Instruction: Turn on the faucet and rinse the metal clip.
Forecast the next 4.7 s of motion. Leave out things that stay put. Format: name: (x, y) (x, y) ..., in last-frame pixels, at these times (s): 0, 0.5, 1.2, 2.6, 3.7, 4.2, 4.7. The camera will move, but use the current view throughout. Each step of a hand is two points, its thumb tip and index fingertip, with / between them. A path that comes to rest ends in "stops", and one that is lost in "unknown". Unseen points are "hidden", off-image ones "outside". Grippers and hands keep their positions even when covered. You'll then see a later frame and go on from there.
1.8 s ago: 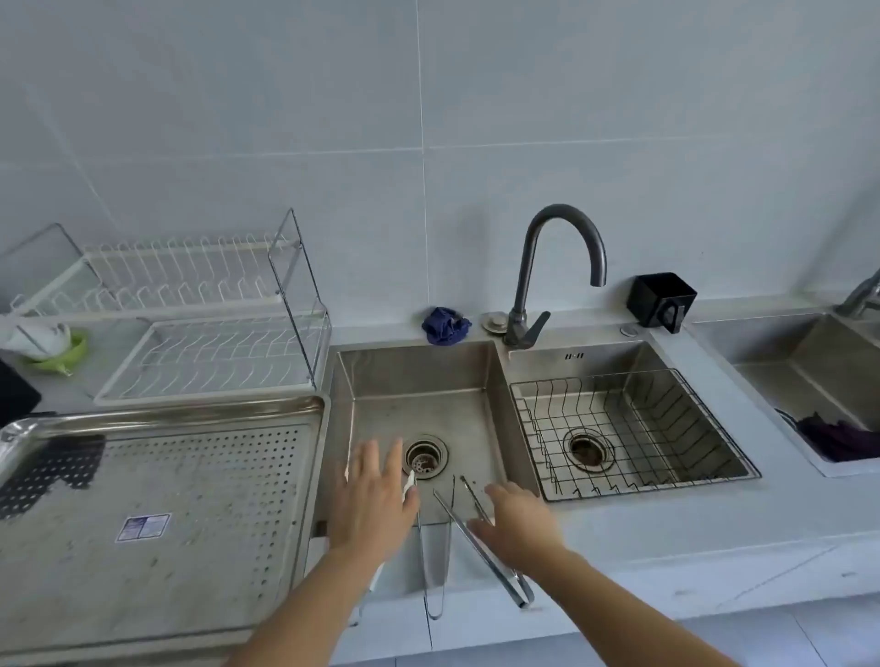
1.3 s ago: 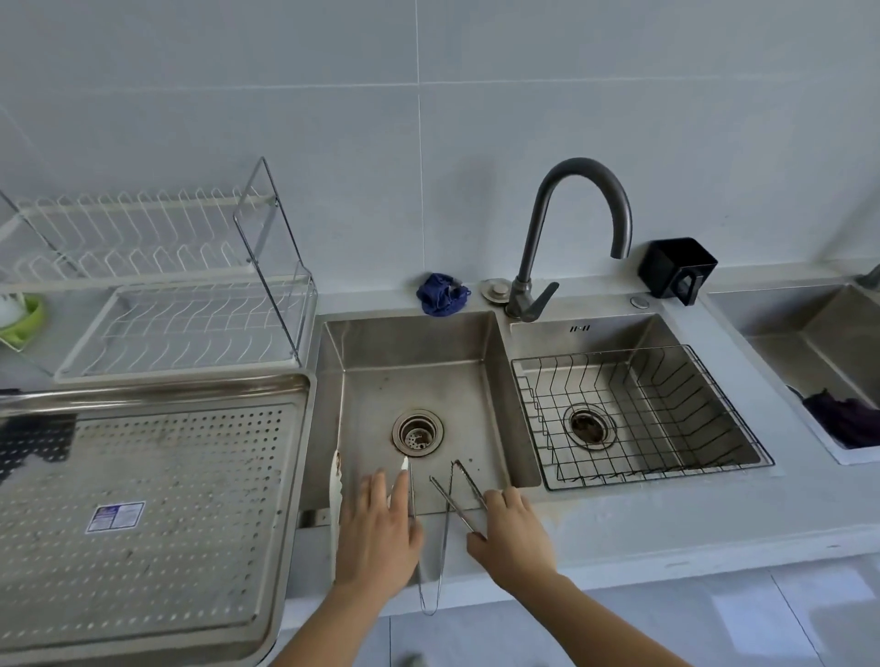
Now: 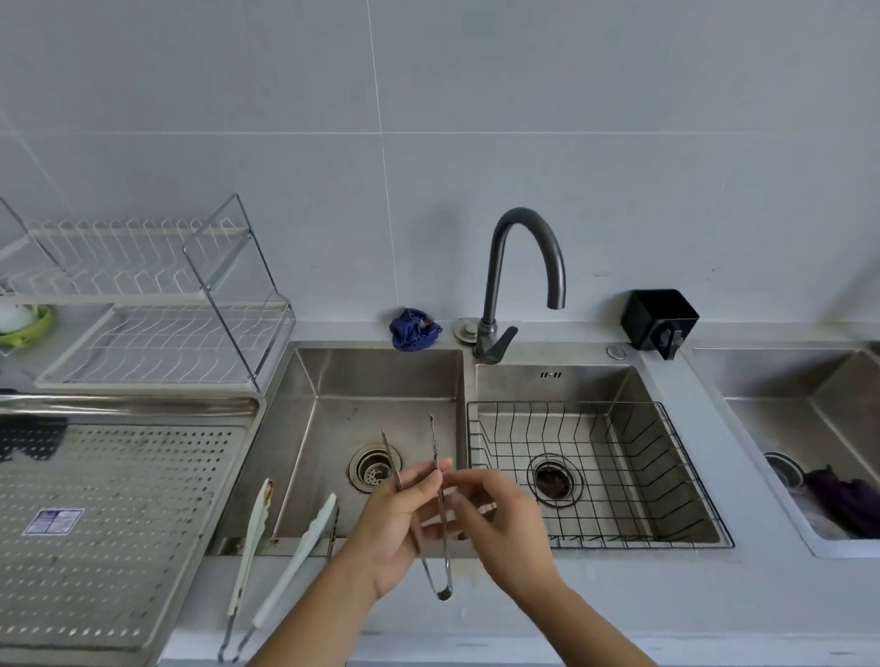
metal tongs: (428, 512) (419, 445) (432, 426) (461, 432) (471, 428) stops
left hand: (444, 476)/(454, 466) (439, 427)/(444, 417) (444, 405)/(445, 397) (476, 410)/(476, 403) (485, 407)/(483, 400) stops
right hand: (455, 498)/(444, 480) (518, 370)/(519, 369) (510, 325)/(511, 327) (528, 391)/(521, 401) (516, 333)/(511, 337) stops

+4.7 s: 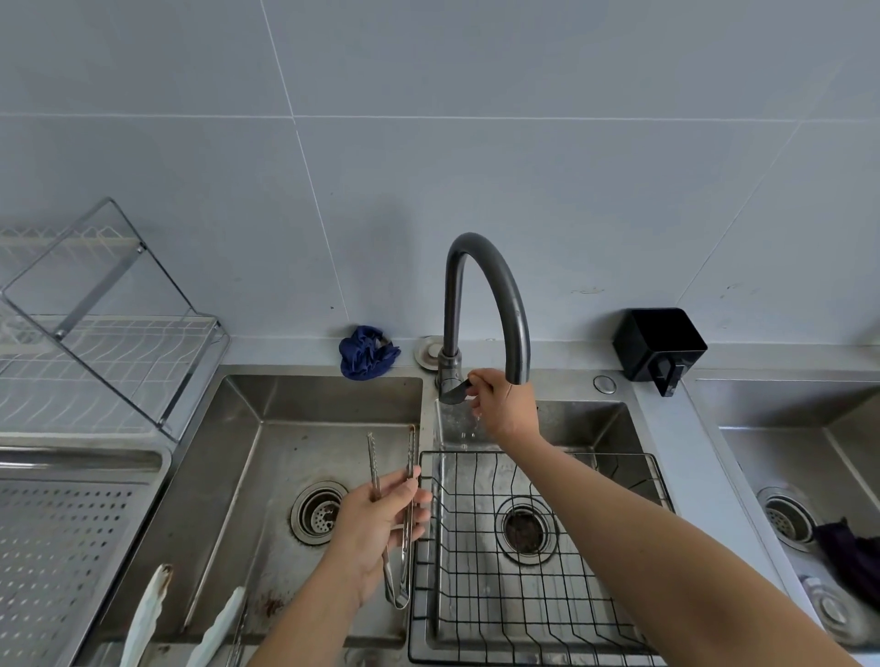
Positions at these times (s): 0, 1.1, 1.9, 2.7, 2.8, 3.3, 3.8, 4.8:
metal tongs: (396, 520) (420, 521) (456, 489) (469, 489) (470, 486) (463, 491) (467, 498) (470, 506)
left hand: (417, 486)/(424, 472) (441, 487)/(440, 474) (461, 490)/(449, 492) (471, 503)/(476, 512) (474, 500)/(471, 511) (460, 512)/(460, 516) (473, 487)/(483, 466) (478, 452)/(491, 466)
right hand: (477, 376)/(467, 383) (494, 448)/(485, 462) (478, 444)/(465, 443) (489, 435)/(481, 442) (487, 450)/(477, 441) (486, 443)/(478, 449) (497, 419)/(481, 435) (486, 446)/(474, 444)

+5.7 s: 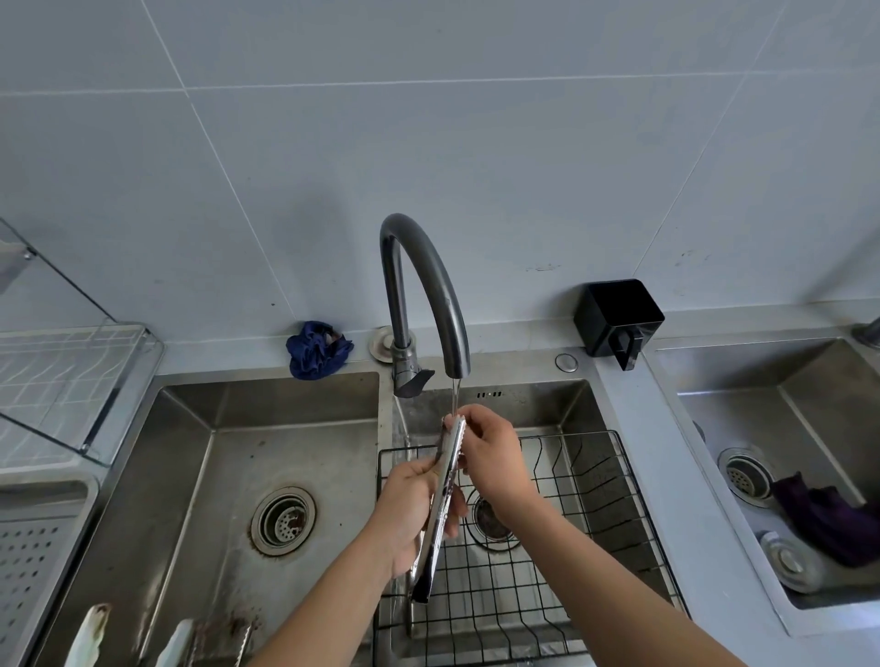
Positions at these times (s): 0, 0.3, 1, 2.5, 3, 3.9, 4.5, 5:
metal tongs: (439, 506) (442, 513) (429, 484) (435, 454) (433, 479) (446, 456) (441, 419) (421, 426)
left hand: (442, 476)/(467, 472) (449, 466)/(470, 477) (439, 462)/(449, 448) (451, 459)/(451, 458) (427, 421)/(447, 438) (437, 391)/(449, 392) (428, 384)/(443, 377) (411, 365)/(428, 367)
right hand: (449, 422)/(444, 435) (448, 416)/(437, 429) (435, 421)/(430, 414) (466, 395)/(446, 410) (437, 407)/(438, 413) (435, 443)/(428, 446) (428, 451)/(438, 420) (439, 410)/(418, 433)

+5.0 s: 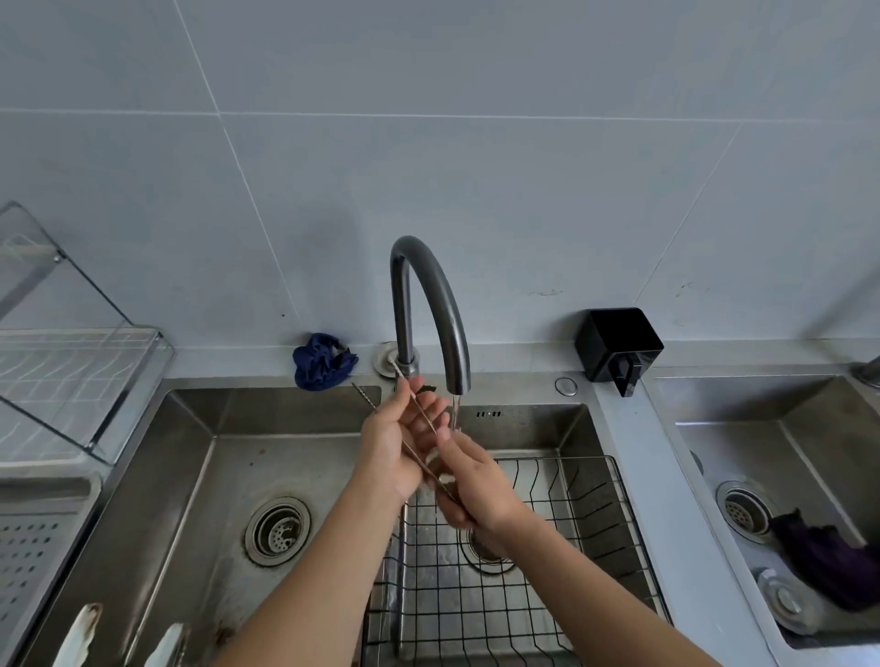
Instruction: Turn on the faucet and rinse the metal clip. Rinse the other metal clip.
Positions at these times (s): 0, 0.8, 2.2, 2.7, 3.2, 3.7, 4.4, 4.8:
metal tongs: (419, 440) (426, 423) (562, 568) (552, 585) (542, 601) stops
metal tongs: (208, 664) (208, 664) (208, 664) (208, 664) (208, 664) outside outside (219, 661)
left hand: (413, 380)/(429, 382) (434, 388)/(439, 389) (431, 554)/(410, 498) (425, 558)/(411, 502) (396, 582)/(375, 532) outside outside outside
right hand: (438, 425)/(417, 447) (436, 464)/(439, 436) (546, 571)/(571, 562) (526, 592)/(572, 568) (412, 626)/(424, 601) (399, 636)/(410, 626) (398, 636)/(407, 622) (399, 636)/(407, 619)

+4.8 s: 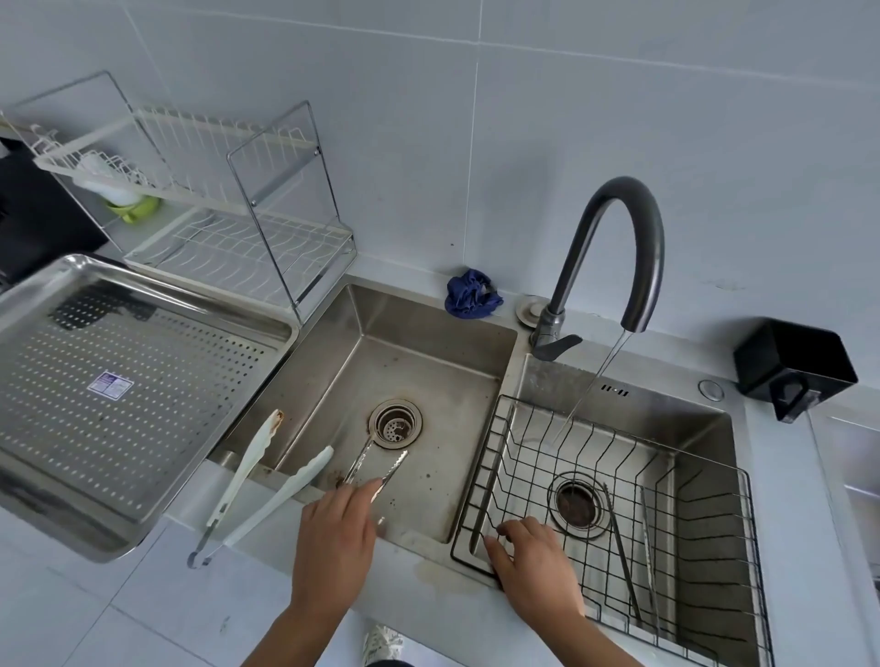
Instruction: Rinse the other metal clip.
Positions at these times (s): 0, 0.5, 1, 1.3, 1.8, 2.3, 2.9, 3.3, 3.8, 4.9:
metal tongs: (360, 481) (504, 461) (554, 448) (567, 447) (575, 432) (587, 437) (594, 426) (588, 429) (590, 418) (588, 397)
left hand: (360, 530)/(373, 494) (483, 483)/(504, 449) (517, 483)/(536, 445) (526, 479)/(539, 449) (542, 470)/(550, 430) (546, 449)/(555, 420) (554, 439)/(574, 428) (546, 446)/(573, 427) (555, 432)/(582, 429) (562, 413)/(575, 410)
right hand: (489, 534)/(495, 528) (532, 440)/(510, 438) (548, 422)/(537, 427) (568, 403)/(547, 428) (570, 405)/(561, 413) (605, 401)/(601, 400) (600, 374)/(587, 379) (577, 382)/(568, 389) (586, 361)/(570, 395) (571, 395)/(566, 414)

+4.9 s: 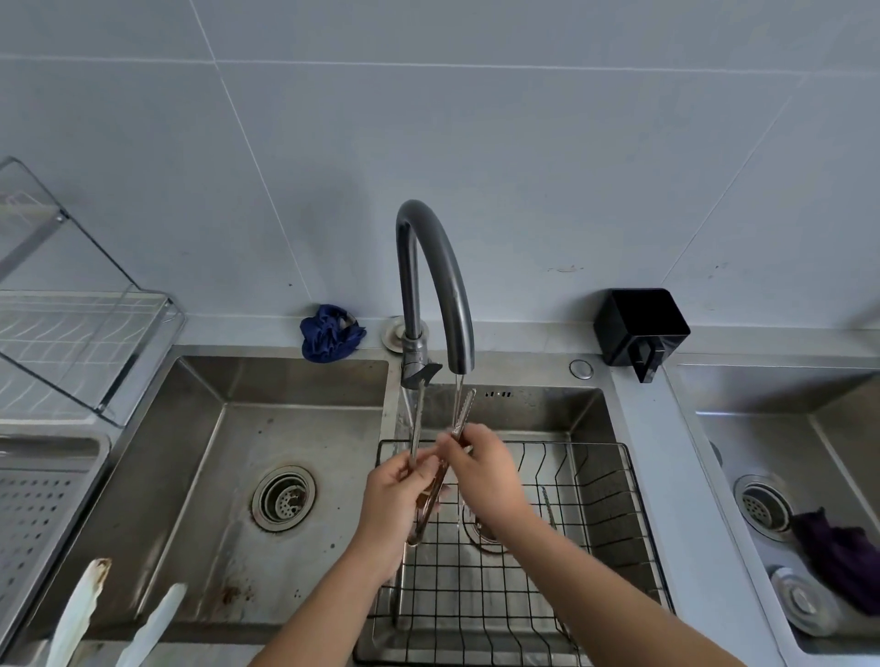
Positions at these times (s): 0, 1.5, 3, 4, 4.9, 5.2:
metal tongs: (428, 468) (442, 480) (453, 482) (425, 490) (427, 461) (440, 451)
left hand: (434, 458)/(446, 452) (445, 472)/(463, 464) (425, 451)/(459, 459) (446, 469)/(444, 487) (455, 454)/(445, 453) (459, 467)/(457, 451)
right hand: (439, 434)/(440, 456) (457, 407)/(451, 397) (456, 396)/(451, 398) (447, 379)/(429, 418) (441, 410)/(438, 413) (469, 378)/(460, 416)

